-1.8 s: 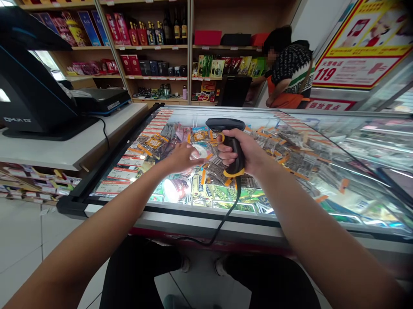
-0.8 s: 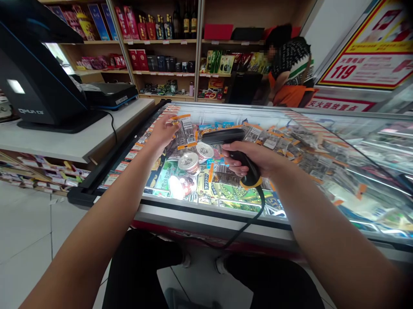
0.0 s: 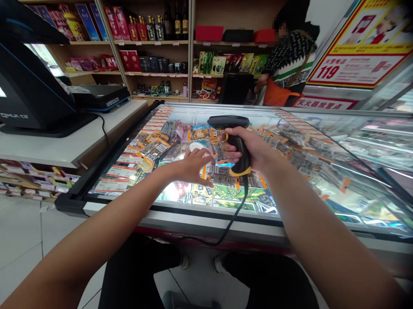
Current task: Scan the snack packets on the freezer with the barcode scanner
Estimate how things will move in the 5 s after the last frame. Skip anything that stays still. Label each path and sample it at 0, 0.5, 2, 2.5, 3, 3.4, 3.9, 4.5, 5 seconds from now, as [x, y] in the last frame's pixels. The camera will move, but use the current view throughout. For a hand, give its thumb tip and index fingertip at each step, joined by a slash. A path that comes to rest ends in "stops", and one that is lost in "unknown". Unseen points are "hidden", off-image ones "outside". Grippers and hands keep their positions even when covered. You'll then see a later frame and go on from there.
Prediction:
black and yellow barcode scanner: [237, 143] [233, 155] [232, 141] [229, 146] [242, 137] [243, 136] [241, 138] [232, 142] [235, 145]
orange-edged clear snack packet: [217, 174] [180, 150] hidden hidden hidden hidden hidden hidden hidden
orange-edged clear snack packet: hidden hidden hidden hidden [220, 151] [220, 151] [220, 151] [214, 149] [184, 123]
left hand: [208, 185]/[213, 167] [169, 151]/[184, 141] [189, 129]/[193, 131] [182, 122]/[185, 123] [173, 133]/[176, 133] [196, 139]/[191, 135] [215, 149]/[209, 139] [211, 156]/[206, 145] [179, 126]/[177, 108]
right hand: [222, 132]/[224, 137] [216, 152]/[225, 158] [223, 132]/[221, 137] [216, 139]/[223, 147] [230, 126]/[233, 133] [232, 125]/[234, 131] [229, 126]/[232, 133] [221, 133]/[225, 137] [221, 135]/[225, 143]

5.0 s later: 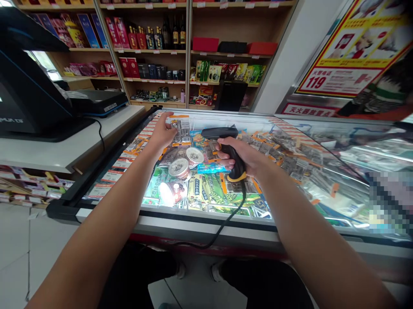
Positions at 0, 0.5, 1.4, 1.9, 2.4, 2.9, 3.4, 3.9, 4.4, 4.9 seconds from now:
black and yellow barcode scanner: [229, 151] [229, 152] [238, 141] [238, 143] [234, 148] [231, 152] [238, 145] [239, 146] [232, 154] [237, 146]
orange-edged clear snack packet: hidden hidden [217, 144] [218, 145] [200, 131] [191, 125] hidden hidden hidden hidden
orange-edged clear snack packet: hidden hidden hidden hidden hidden hidden [215, 144] [212, 146] [183, 132] [176, 139]
left hand: [176, 131]/[175, 115] [176, 124]/[170, 110] [216, 153]/[208, 147] [215, 154]/[216, 141] [198, 138]/[199, 130] [186, 132]/[186, 124] [179, 140]/[178, 139] [206, 145]/[203, 135] [183, 130]/[179, 120] [167, 134]/[168, 124]
right hand: [216, 141]/[220, 148] [216, 143]/[222, 148] [229, 129]/[230, 135] [228, 130]/[229, 136] [220, 137]/[225, 144] [216, 143]/[223, 150] [228, 133]/[231, 139] [227, 134]/[230, 140] [215, 146]/[224, 154] [224, 135]/[227, 141]

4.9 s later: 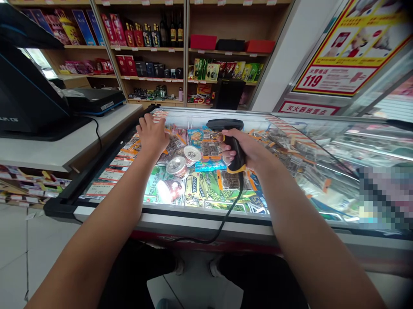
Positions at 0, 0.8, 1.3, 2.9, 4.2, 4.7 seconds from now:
black and yellow barcode scanner: [232, 143] [231, 147] [227, 150] [261, 150] [252, 160] [260, 149]
orange-edged clear snack packet: [210, 149] [201, 141] [185, 123] hidden hidden hidden
left hand: [164, 132]/[165, 122] [194, 144]/[193, 140] [181, 130]/[177, 126] [209, 143]/[208, 137] [202, 137]/[200, 137] [182, 139]/[184, 128]
right hand: [220, 132]/[223, 139] [217, 135]/[221, 142] [212, 142]/[219, 149] [264, 139]/[247, 145] [242, 152]/[243, 162] [251, 136]/[251, 145]

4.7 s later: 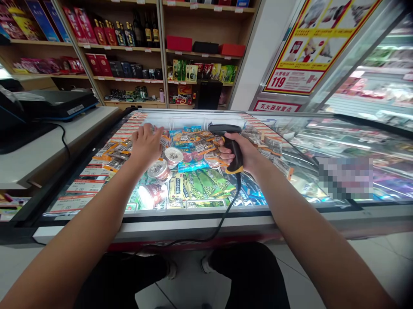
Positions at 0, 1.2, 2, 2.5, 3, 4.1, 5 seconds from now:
black and yellow barcode scanner: [232, 147] [229, 148] [229, 148] [228, 150] [227, 154] [236, 143] [235, 143]
orange-edged clear snack packet: hidden hidden [197, 153] [188, 146] hidden hidden hidden
right hand: [223, 135]/[225, 143] [223, 137]/[221, 144] [223, 138]/[222, 144] [223, 139]/[220, 147] [220, 145]/[219, 154] [230, 130]/[229, 139] [230, 130]/[228, 138]

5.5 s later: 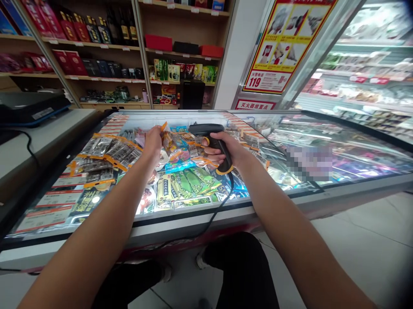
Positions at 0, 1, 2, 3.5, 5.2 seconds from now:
black and yellow barcode scanner: [217, 145] [215, 152] [219, 140] [213, 150] [218, 153]
orange-edged clear snack packet: [165, 137] [169, 149] hidden hidden hidden
left hand: [162, 130]/[164, 132] [165, 121]/[171, 133] [155, 150]/[154, 142] [180, 144]/[177, 139] unknown
right hand: [211, 136]/[209, 143] [209, 142]/[211, 153] [214, 128]/[213, 137] [206, 142]/[208, 151] [210, 147]/[209, 155]

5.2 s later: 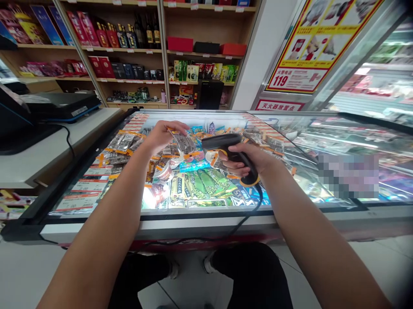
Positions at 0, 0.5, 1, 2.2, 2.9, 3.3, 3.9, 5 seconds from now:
black and yellow barcode scanner: [237, 155] [236, 154] [240, 142] [238, 145] [232, 151] [234, 146] stops
orange-edged clear snack packet: hidden hidden hidden hidden hidden hidden [210, 144] [198, 135]
right hand: [229, 148]/[228, 157] [228, 147]/[228, 156] [233, 130]/[232, 138] [229, 135]/[228, 138] [221, 143]/[225, 150] [225, 137]/[228, 144] [225, 135]/[228, 140] [226, 139]/[227, 148]

